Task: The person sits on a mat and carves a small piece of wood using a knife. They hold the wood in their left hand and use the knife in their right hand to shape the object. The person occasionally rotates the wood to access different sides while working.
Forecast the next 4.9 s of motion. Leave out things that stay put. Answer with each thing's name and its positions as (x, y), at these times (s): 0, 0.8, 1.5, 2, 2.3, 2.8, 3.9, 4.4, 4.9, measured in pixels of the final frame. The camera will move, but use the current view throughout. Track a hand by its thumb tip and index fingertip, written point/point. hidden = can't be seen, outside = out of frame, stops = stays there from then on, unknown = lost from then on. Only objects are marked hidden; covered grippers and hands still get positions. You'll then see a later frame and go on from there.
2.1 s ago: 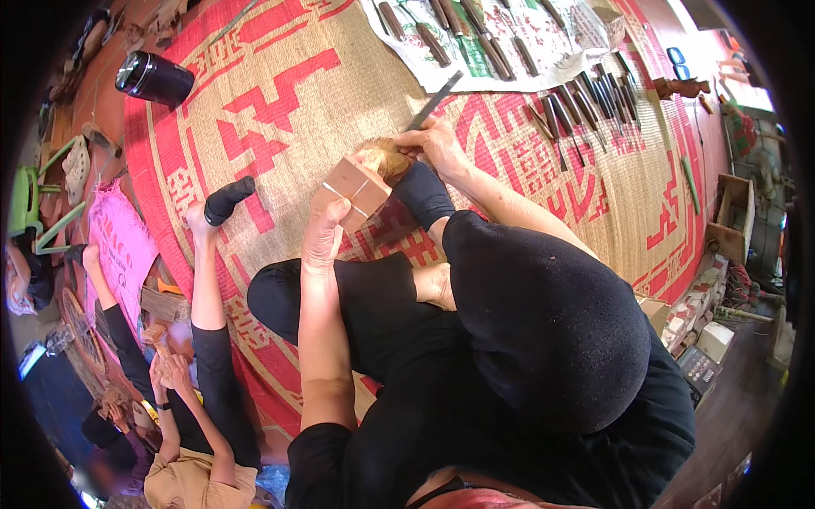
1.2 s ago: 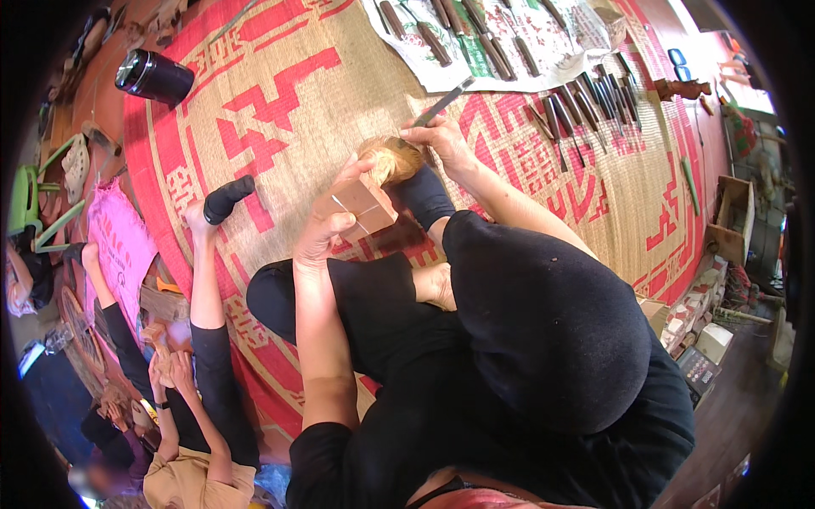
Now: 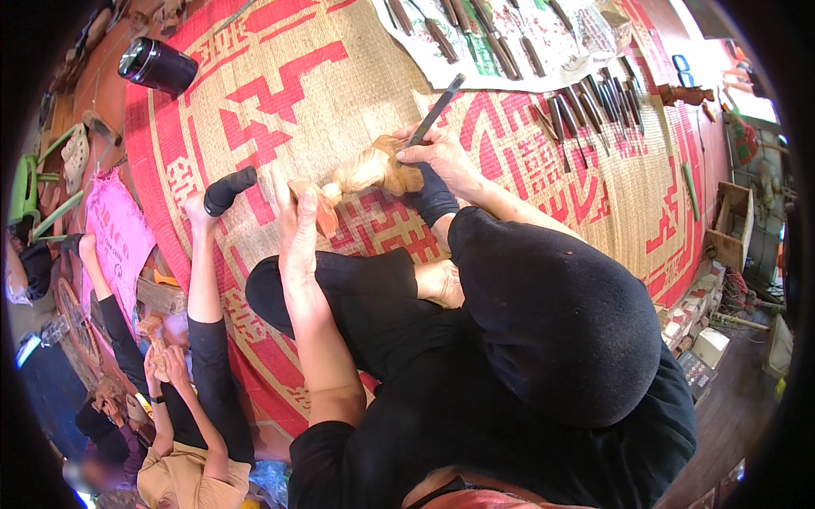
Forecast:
carved wooden figurine with square base: (358, 177) (347, 171) (351, 174) (342, 170) (351, 174) stops
flat steel carving knife: (434, 113) (434, 105) (422, 116) (402, 110) (413, 106) (413, 112) (418, 117) (413, 119) (425, 118)
left hand: (312, 185)/(279, 165) (352, 200)/(287, 158) (318, 181)/(321, 187) (283, 179)/(307, 186) (300, 192)/(320, 195) stops
right hand: (402, 155)/(397, 140) (402, 142)/(402, 133) (396, 145)/(391, 136) (376, 135)/(372, 126) (385, 128)/(383, 120) (386, 133)/(385, 127) (392, 138)/(389, 129) (391, 138)/(387, 133) (400, 133)/(397, 127)

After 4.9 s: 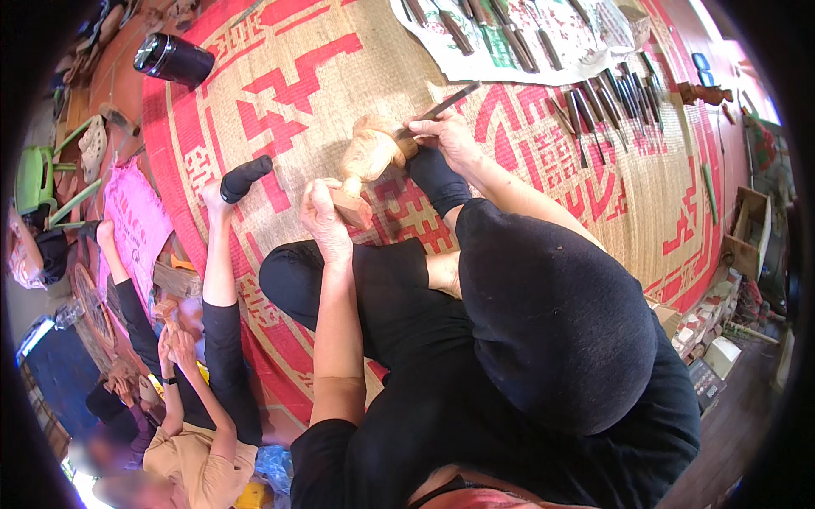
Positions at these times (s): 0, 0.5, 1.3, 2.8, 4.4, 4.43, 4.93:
flat steel carving knife: (438, 109) (429, 107) (410, 100) (400, 90) stops
right hand: (413, 124)/(410, 119) (403, 125)/(402, 119) (388, 122)/(390, 119) (385, 114)/(392, 115) stops

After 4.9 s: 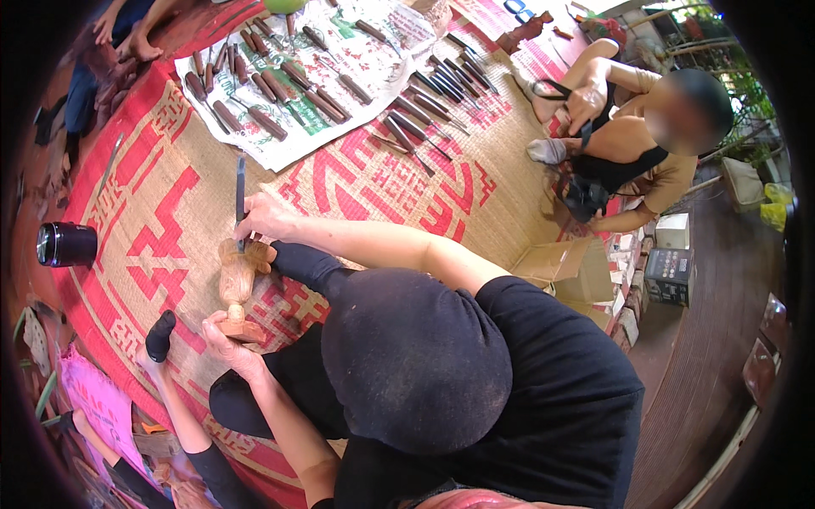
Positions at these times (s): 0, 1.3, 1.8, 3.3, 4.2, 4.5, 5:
flat steel carving knife: (241, 201) (251, 207) (255, 198) (262, 214) (273, 204) (268, 215) (282, 206)
right hand: (238, 238)/(240, 232) (244, 242)/(243, 235) (246, 234)/(245, 229) (251, 239)/(251, 236) (258, 235)/(255, 230) (257, 243)/(254, 237) (265, 233)/(262, 228)

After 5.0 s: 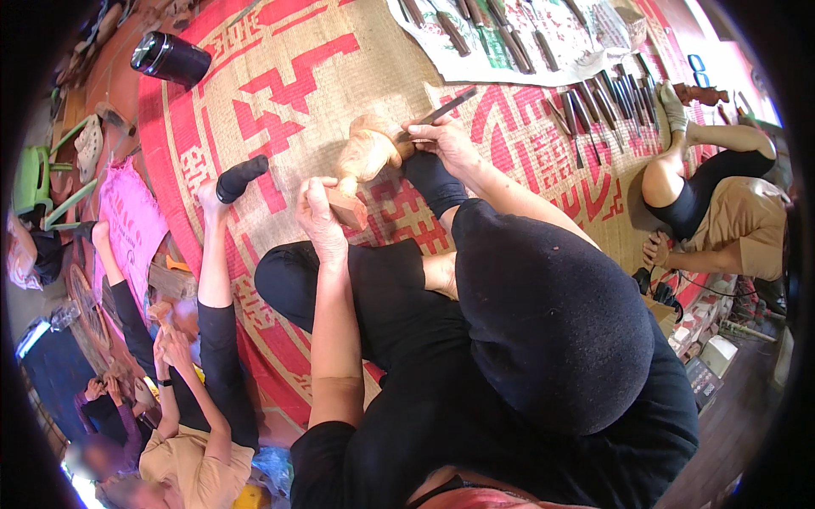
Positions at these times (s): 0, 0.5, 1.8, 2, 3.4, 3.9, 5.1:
flat steel carving knife: (438, 113) (430, 115) (425, 101) (417, 100) (410, 104) (423, 98) (418, 101)
left hand: (310, 183)/(331, 187) (308, 186)/(330, 188) (310, 185)/(331, 186) (311, 184)/(331, 187) (311, 183)/(331, 186) (310, 184)/(331, 186) (333, 195)/(340, 185)
right hand: (409, 129)/(405, 124) (405, 130)/(402, 126) (394, 121)/(398, 123) (391, 118)/(393, 120) (390, 123)/(389, 120) (398, 120)/(396, 115) (396, 126)/(395, 121)

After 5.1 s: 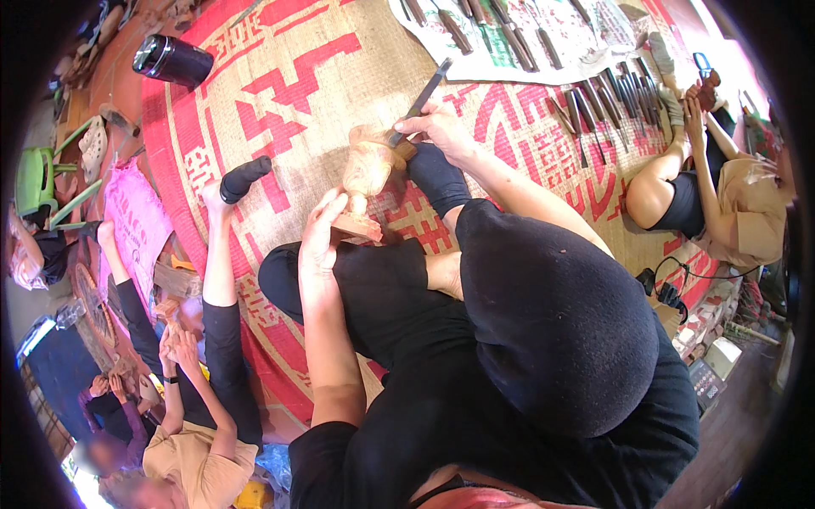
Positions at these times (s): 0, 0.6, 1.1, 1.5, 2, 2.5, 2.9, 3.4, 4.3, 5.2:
carved wooden figurine with square base: (367, 176) (360, 165) (359, 172) (361, 171) (363, 171) (372, 168) (372, 169) (371, 169) (379, 168) (383, 171)
left hand: (337, 194)/(344, 184) (334, 183)/(328, 158) (342, 196)/(337, 170) (347, 192)/(341, 167) (352, 192)/(343, 171) (366, 186)/(350, 168) (365, 187)/(350, 168) (366, 187)/(349, 165) (377, 186)/(362, 166) (382, 194)/(371, 167)

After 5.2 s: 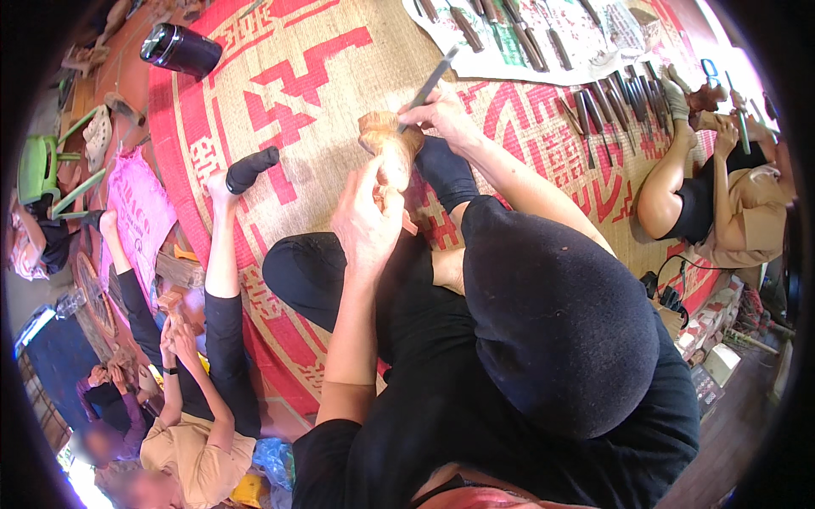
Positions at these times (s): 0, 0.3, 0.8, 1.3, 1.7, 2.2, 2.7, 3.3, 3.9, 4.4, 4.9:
carved wooden figurine with square base: (392, 164) (395, 163) (397, 163) (399, 163) stops
left hand: (391, 187)/(381, 160) (393, 194)/(386, 160) (397, 195)/(391, 162) (398, 197)/(394, 167) (399, 198)/(395, 165) (403, 199)/(399, 165) stops

